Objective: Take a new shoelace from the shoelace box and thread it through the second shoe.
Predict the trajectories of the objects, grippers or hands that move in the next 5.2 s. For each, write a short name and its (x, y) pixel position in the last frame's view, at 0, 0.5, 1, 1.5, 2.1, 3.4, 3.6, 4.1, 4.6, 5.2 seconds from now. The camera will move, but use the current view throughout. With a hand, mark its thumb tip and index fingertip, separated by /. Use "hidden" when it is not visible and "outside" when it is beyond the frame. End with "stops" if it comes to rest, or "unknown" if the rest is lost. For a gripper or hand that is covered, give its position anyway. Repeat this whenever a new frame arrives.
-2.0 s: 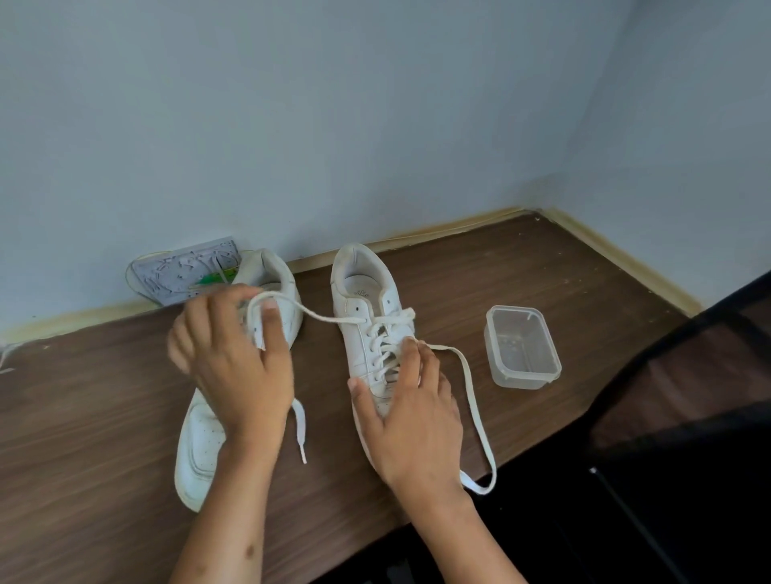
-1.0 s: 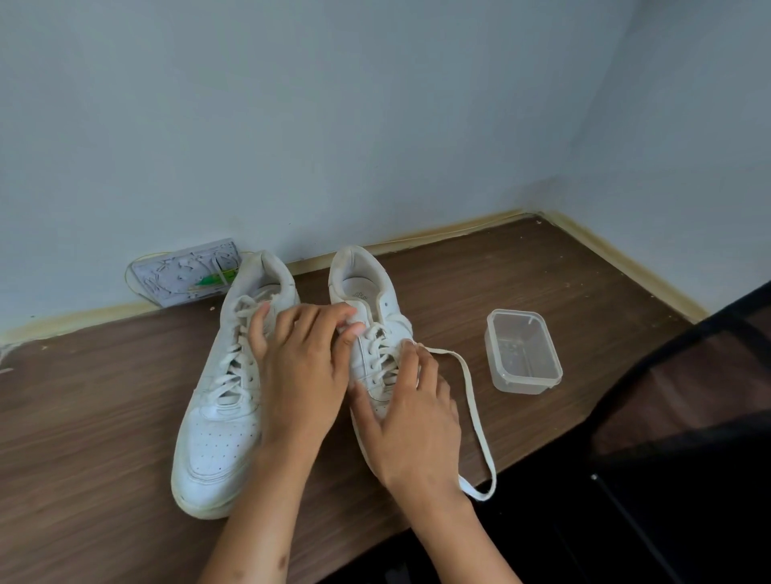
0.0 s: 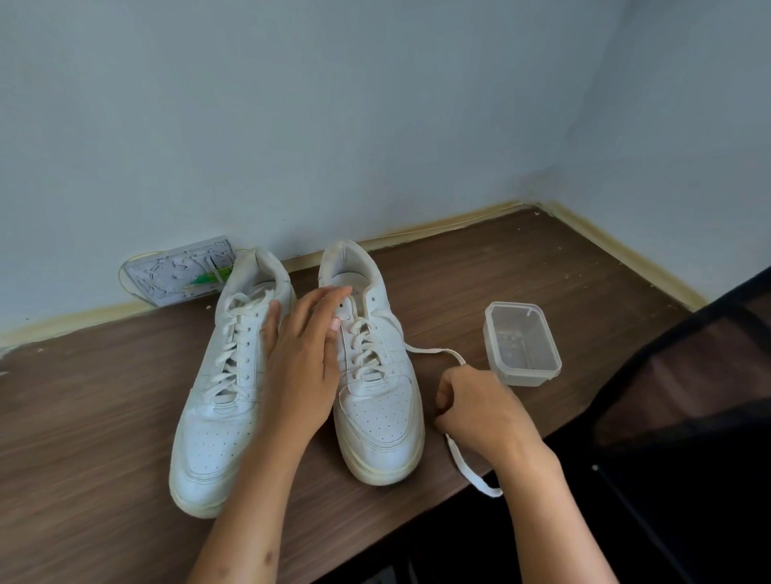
white sneaker: (371, 365) (364, 375) (354, 381) (343, 385) (346, 374) (351, 365) (348, 364) (350, 363) (349, 361) (343, 359)
white shoelace: (373, 343) (371, 353) (360, 351) (355, 352) (366, 358) (363, 347) (362, 346) (362, 345) (349, 339) (347, 340)
left hand: (329, 317)/(345, 288) (313, 320)/(341, 300) (333, 339)/(342, 308) (328, 332)/(344, 303) (329, 315)/(334, 315) (326, 318)/(338, 308) (314, 313)/(325, 309) (323, 315)/(329, 304) (237, 292)/(237, 283) (283, 300)/(287, 288)
right hand: (447, 416)/(438, 403) (432, 370)/(429, 364) (362, 321)/(360, 288) (361, 322)/(369, 305) (330, 399)/(388, 363) (333, 393)/(398, 335) (332, 393)/(397, 334) (331, 386)/(395, 335) (333, 384)/(400, 331) (324, 386)/(372, 332)

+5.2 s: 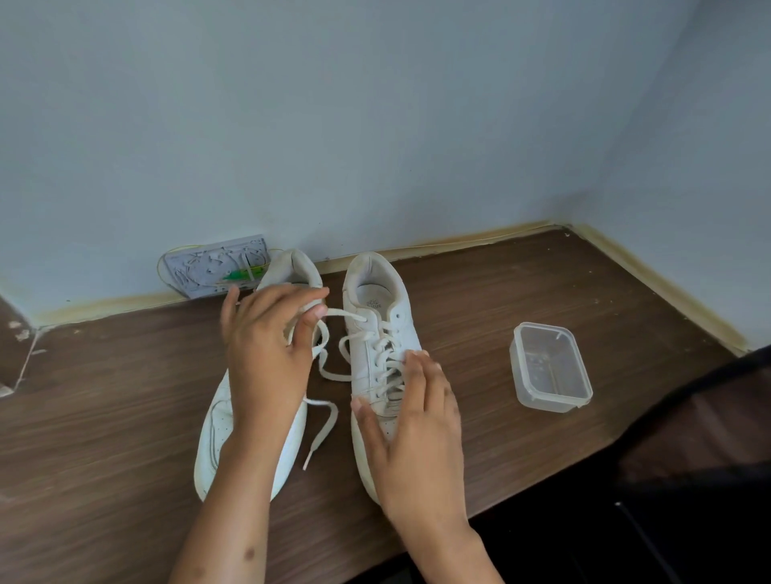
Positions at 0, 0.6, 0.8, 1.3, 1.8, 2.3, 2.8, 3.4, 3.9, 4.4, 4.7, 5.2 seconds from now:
white sneaker: (384, 371) (390, 362) (390, 362) (390, 362) (390, 362) (403, 394) (401, 404) (412, 412) (408, 410) (401, 405) stops
white shoelace: (378, 349) (359, 343) (360, 341) (392, 363) (394, 363) (398, 366) (397, 375) (408, 361) (406, 365) (395, 365) stops
left hand: (319, 304)/(324, 293) (303, 299)/(317, 283) (300, 292)/(312, 280) (393, 322)/(407, 311) (385, 310)/(397, 309) (385, 314)/(394, 319) (406, 325)/(410, 317) (397, 339)/(405, 331) (402, 342)/(410, 301) (371, 327)/(390, 309) (346, 336)/(382, 310) (354, 332)/(384, 313)
right hand: (355, 394)/(404, 343) (327, 494)/(333, 487) (337, 407)/(323, 401) (402, 326)/(403, 318) (413, 338)/(408, 330) (417, 335)/(408, 327) (414, 331)/(408, 347) (420, 334)/(410, 347) (429, 330)/(412, 337) (505, 322)/(500, 319) (433, 333)/(432, 313) (547, 322)/(549, 315)

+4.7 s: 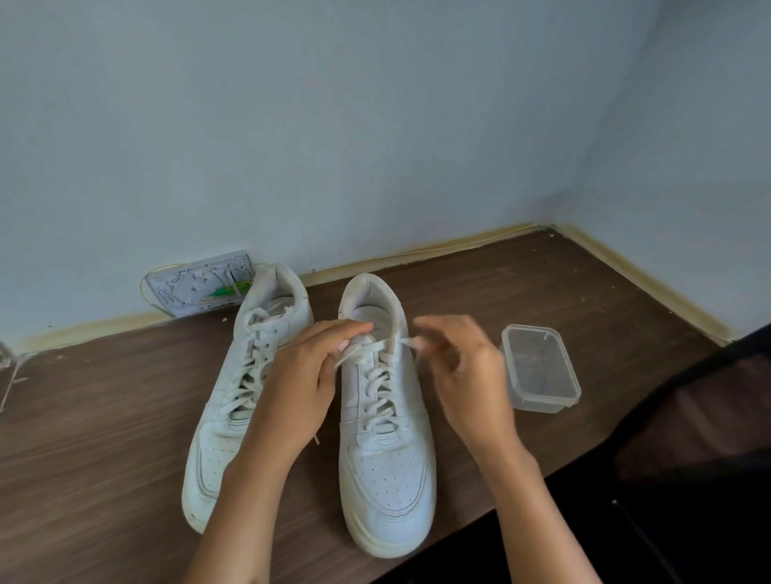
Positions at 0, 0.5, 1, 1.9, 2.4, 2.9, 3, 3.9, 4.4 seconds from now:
left hand: (332, 348)/(368, 321) (340, 344)/(369, 323) (344, 338)/(364, 315) (348, 348)/(355, 341) (315, 343)/(332, 337) (331, 344)/(342, 365) (339, 350)/(357, 369) (376, 383)/(392, 376) (369, 370)/(376, 355)
right hand: (420, 340)/(417, 321) (531, 324)/(533, 317) (448, 327)/(445, 327) (408, 344)/(403, 344) (413, 344)/(406, 346) (412, 342)/(412, 360) (411, 352)/(406, 371) (411, 348)/(397, 335) (379, 356)/(360, 358)

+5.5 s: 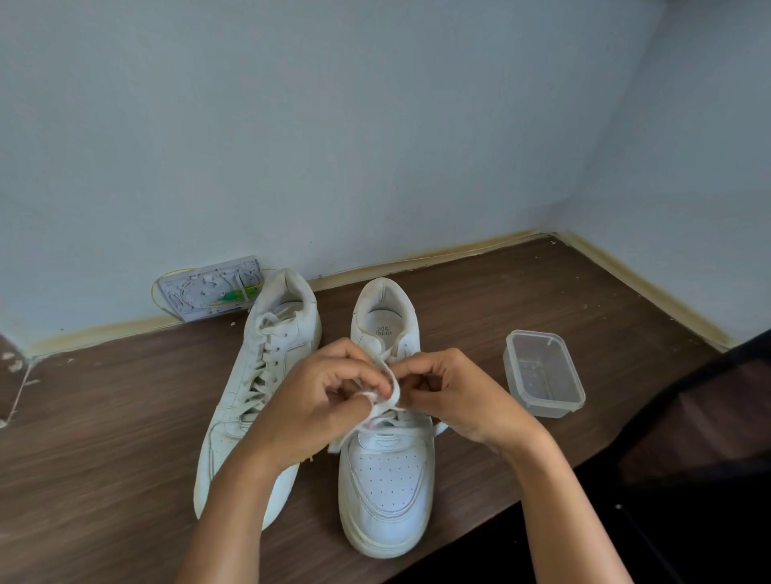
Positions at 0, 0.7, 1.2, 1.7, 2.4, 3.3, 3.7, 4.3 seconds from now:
white shoelace: (385, 397) (384, 394) (383, 375) (383, 354) (385, 369) (399, 422) hidden (378, 370)
left hand: (385, 401)/(397, 394) (380, 388)/(391, 387) (364, 348)/(368, 338) (324, 324)/(322, 329) (362, 356)/(363, 343) (362, 260)/(379, 308) unknown
right hand: (384, 395)/(365, 382) (396, 374)/(378, 384) (415, 336)/(406, 344) (502, 298)/(518, 288) (404, 358)/(406, 361) (417, 282)/(394, 318) outside/(374, 19) (520, 93)/(499, 149)

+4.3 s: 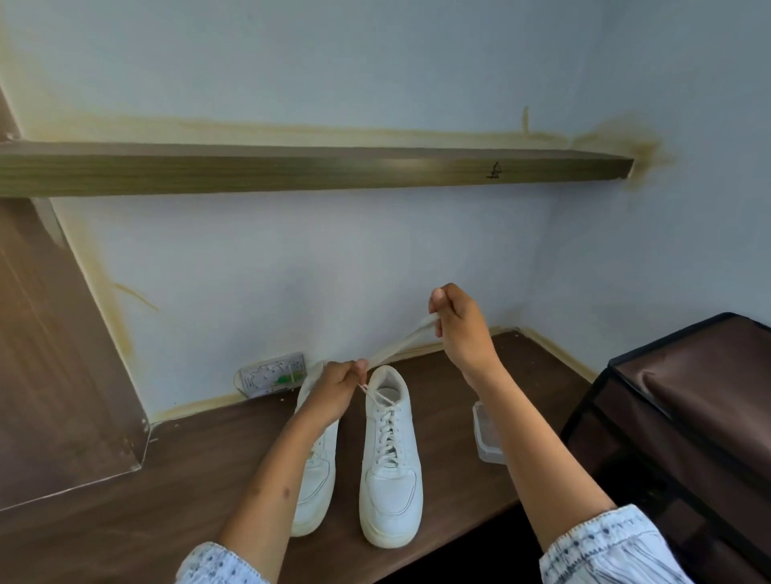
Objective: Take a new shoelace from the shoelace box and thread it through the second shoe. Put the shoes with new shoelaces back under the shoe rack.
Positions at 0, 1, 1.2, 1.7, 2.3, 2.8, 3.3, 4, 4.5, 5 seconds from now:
white sneaker: (317, 458) (317, 458) (317, 458) (330, 453) (326, 455) (330, 456) (331, 425) (327, 451) (474, 558) outside
white sneaker: (390, 458) (390, 458) (390, 458) (379, 448) (383, 442) (387, 440) (351, 481) (373, 476) outside outside
left hand: (363, 359)/(366, 387) (363, 379)/(373, 370) (326, 388)/(326, 369) (342, 437)/(314, 404) (321, 393)/(405, 373) (318, 414)/(385, 397) (341, 455)/(309, 439) (321, 495)/(313, 440) outside/(458, 537) outside
right hand: (438, 291)/(431, 314) (396, 381)/(379, 382) (404, 378)/(402, 374) (367, 445)/(393, 416) (366, 499)/(381, 460) (323, 533)/(341, 476) (390, 469)/(398, 438) (329, 531)/(351, 518) outside outside

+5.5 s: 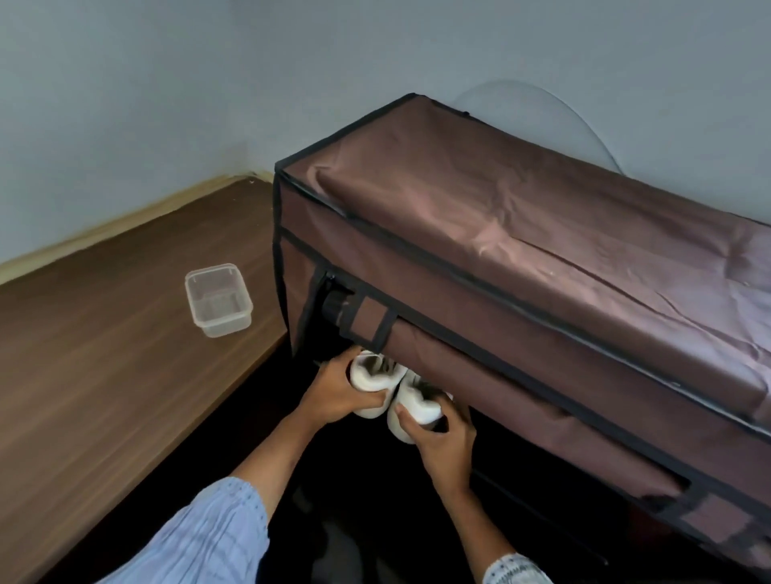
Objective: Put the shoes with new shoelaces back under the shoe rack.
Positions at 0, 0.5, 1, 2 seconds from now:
clear plastic box: (218, 300) (218, 300) (242, 337) (511, 438)
left hand: (384, 399)/(380, 361) (329, 376)/(331, 362) (220, 378)/(230, 374) (221, 555)/(240, 568)
right hand: (400, 406)/(420, 395) (399, 413)/(440, 399) (310, 436)/(328, 392) (503, 478)/(513, 456)

